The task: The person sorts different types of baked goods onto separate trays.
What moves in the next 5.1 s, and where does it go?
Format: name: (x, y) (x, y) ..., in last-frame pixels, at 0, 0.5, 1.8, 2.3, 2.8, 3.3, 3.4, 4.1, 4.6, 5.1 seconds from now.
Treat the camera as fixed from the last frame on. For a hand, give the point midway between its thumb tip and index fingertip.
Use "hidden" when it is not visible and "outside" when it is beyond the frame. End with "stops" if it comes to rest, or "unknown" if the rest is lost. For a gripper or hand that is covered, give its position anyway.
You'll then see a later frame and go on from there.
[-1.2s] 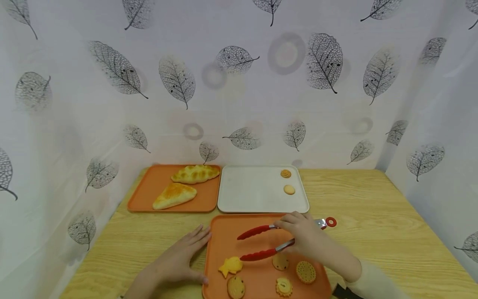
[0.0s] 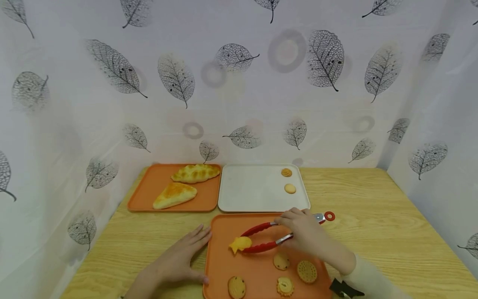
red-tipped metal tongs: (281, 232) (303, 201) (297, 173) (298, 171) (305, 185) (298, 214) (294, 221) (277, 258) (272, 259) (271, 259)
yellow fish-shaped cookie: (241, 244) (262, 201) (265, 172) stops
right hand: (277, 235) (298, 204) (292, 172) (293, 172) (300, 187) (291, 217) (288, 223) (272, 260) (267, 264) (268, 263)

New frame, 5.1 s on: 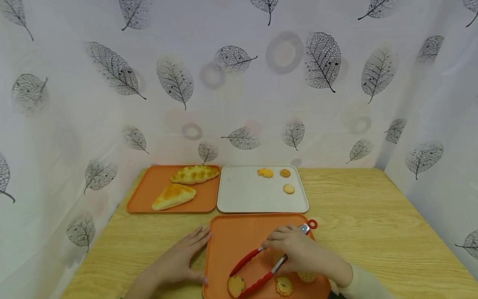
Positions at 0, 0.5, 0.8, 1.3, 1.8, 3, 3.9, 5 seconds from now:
red-tipped metal tongs: (270, 259) (275, 245) (280, 230) (292, 204) (301, 189) (301, 188) (310, 196) (302, 191)
round chocolate chip cookie: (236, 286) (240, 264) (243, 244) (254, 211) (265, 189) (269, 189) stops
right hand: (267, 263) (271, 247) (277, 231) (289, 206) (298, 191) (297, 188) (307, 197) (299, 190)

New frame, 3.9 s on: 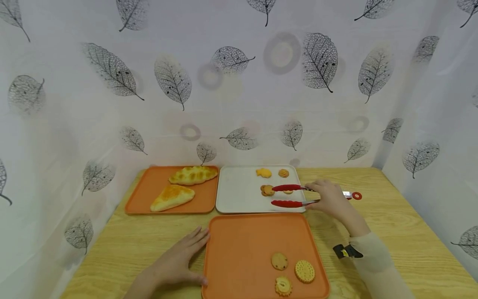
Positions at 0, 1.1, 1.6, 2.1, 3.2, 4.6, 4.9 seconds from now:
red-tipped metal tongs: (308, 196) (301, 190) (296, 178) (276, 171) (277, 172) (325, 228) (323, 244)
round chocolate chip cookie: (268, 190) (267, 189) (263, 177) (248, 172) stops
right hand: (305, 196) (297, 190) (291, 180) (272, 172) (273, 173) (320, 230) (318, 246)

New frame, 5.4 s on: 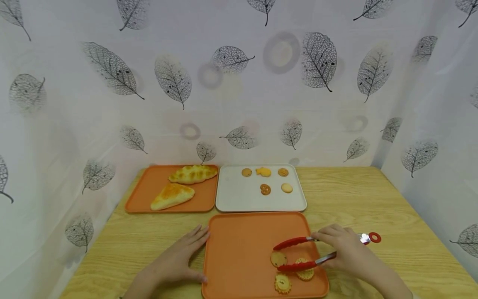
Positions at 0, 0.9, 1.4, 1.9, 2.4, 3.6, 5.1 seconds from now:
red-tipped metal tongs: (321, 250) (311, 240) (297, 217) (287, 193) (279, 183) (283, 187) (348, 254)
round chocolate chip cookie: (279, 258) (272, 250) (260, 225) (255, 200) (250, 189) stops
right hand: (314, 252) (304, 243) (292, 219) (283, 196) (275, 186) (280, 188) (342, 256)

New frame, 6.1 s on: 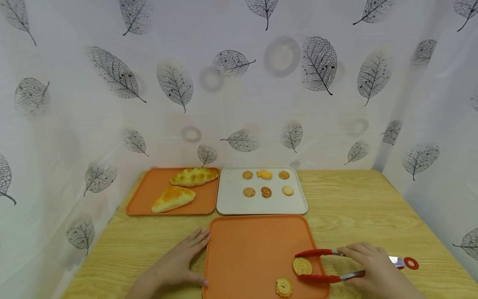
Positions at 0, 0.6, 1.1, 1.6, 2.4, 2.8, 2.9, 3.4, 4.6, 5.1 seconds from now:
red-tipped metal tongs: (347, 265) (325, 242) (301, 220) (279, 199) (257, 175) (253, 173) (253, 173) (262, 178) (310, 227) (331, 247)
large round patterned biscuit: (302, 267) (288, 247) (266, 227) (247, 206) (232, 176) stops
right hand: (338, 269) (320, 244) (297, 222) (274, 201) (254, 175) (249, 174) (249, 174) (257, 180) (304, 229) (325, 250)

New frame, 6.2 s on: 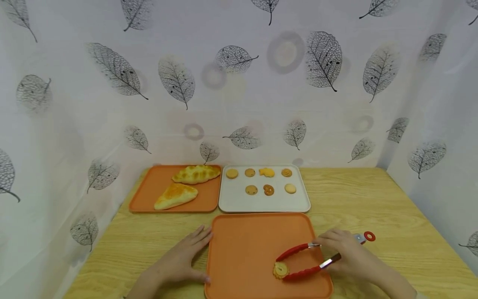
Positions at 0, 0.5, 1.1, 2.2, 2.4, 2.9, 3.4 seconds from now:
red-tipped metal tongs: (320, 256) (311, 235) (291, 205) (258, 181) (260, 181) (277, 182) (316, 197)
scalloped flower-shaped cookie: (280, 270) (273, 249) (255, 217) (229, 189) stops
right hand: (314, 259) (308, 238) (288, 208) (254, 182) (255, 182) (273, 185) (313, 199)

